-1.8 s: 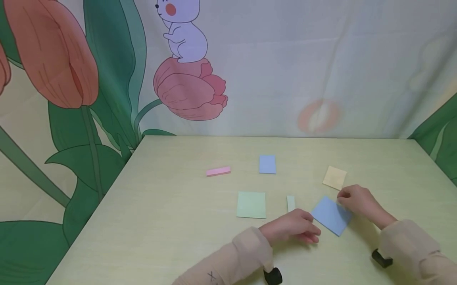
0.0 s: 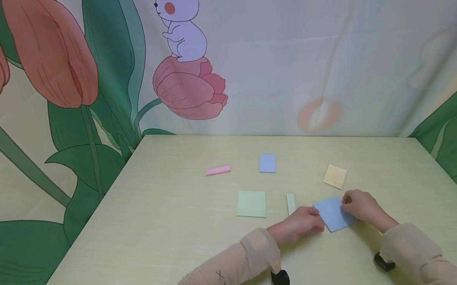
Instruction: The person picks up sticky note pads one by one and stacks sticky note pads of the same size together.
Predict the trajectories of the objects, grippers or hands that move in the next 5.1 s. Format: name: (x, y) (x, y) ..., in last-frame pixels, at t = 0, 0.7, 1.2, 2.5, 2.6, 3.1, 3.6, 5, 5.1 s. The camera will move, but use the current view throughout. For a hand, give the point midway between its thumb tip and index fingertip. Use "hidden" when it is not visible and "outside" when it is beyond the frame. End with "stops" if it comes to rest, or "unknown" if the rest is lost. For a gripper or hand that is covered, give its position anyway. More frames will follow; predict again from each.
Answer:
left hand: (307, 212) (305, 205) (308, 204) (301, 201) (296, 200) (284, 205) (284, 204) (274, 198) (273, 198)
right hand: (326, 200) (328, 194) (327, 197) (328, 195) (327, 195) (321, 205) (321, 207) (322, 204) (323, 203)

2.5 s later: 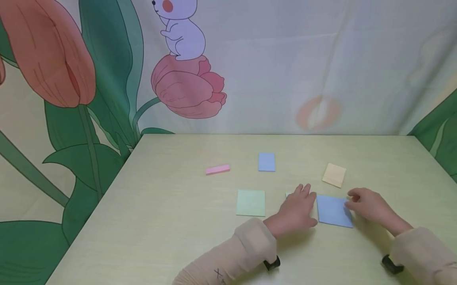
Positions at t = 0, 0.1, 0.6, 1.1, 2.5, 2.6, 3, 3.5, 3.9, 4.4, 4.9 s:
left hand: (301, 200) (295, 199) (284, 204) (283, 203) (273, 197) (272, 197) (269, 197) (278, 203) (279, 204) (287, 205) (298, 213)
right hand: (328, 194) (326, 194) (321, 203) (320, 206) (321, 203) (322, 202) (321, 202) (320, 206) (320, 206) (321, 194) (331, 200)

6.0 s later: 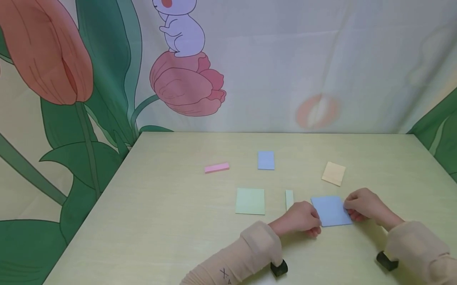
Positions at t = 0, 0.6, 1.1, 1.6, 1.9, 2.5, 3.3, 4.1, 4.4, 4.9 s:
left hand: (305, 217) (305, 219) (305, 198) (301, 205) (300, 207) (301, 209) (296, 205) (295, 207) (294, 207) (293, 203)
right hand: (327, 200) (324, 200) (333, 211) (331, 214) (330, 212) (328, 209) (329, 197) (325, 194) (323, 193) (322, 190)

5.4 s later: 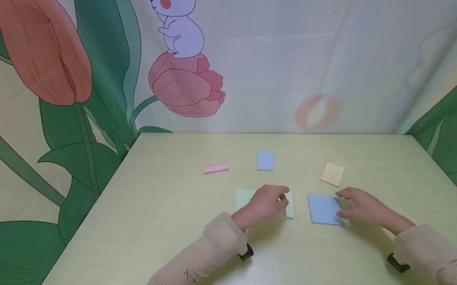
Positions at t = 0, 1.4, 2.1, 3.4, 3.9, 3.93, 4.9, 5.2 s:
large blue square sticky note pad: (326, 210) (326, 210) (326, 209) (326, 209) (327, 208) (327, 208) (321, 200) (317, 199)
left hand: (275, 192) (236, 195) stops
right hand: (318, 197) (314, 203) (314, 202) (315, 201) (316, 200) (316, 200) (309, 195) (305, 194)

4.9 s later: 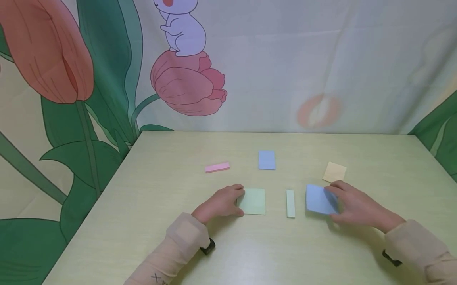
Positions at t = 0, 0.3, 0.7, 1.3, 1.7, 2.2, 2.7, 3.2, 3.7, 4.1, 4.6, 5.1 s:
large blue square sticky note pad: (323, 200) (319, 199) (311, 198) (304, 197) (300, 198) (292, 198) (285, 198) (279, 201) (272, 201) (269, 201) (265, 201) (260, 199)
right hand: (311, 195) (307, 194) (302, 193) (295, 192) (292, 192) (286, 193) (279, 192) (272, 194) (267, 195) (263, 196) (260, 195) (256, 195)

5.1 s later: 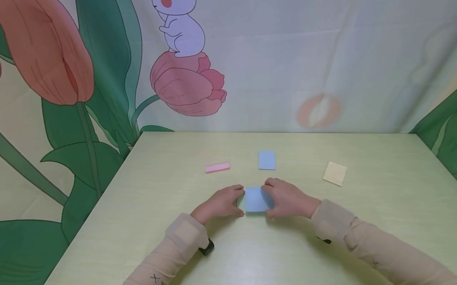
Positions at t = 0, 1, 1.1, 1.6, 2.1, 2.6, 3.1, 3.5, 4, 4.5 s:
large blue square sticky note pad: (260, 199) (256, 200) (255, 200) (253, 200) stops
right hand: (256, 195) (252, 195) (251, 195) (249, 196) (247, 196) (246, 196) (246, 197) (245, 197) (245, 193) (257, 179)

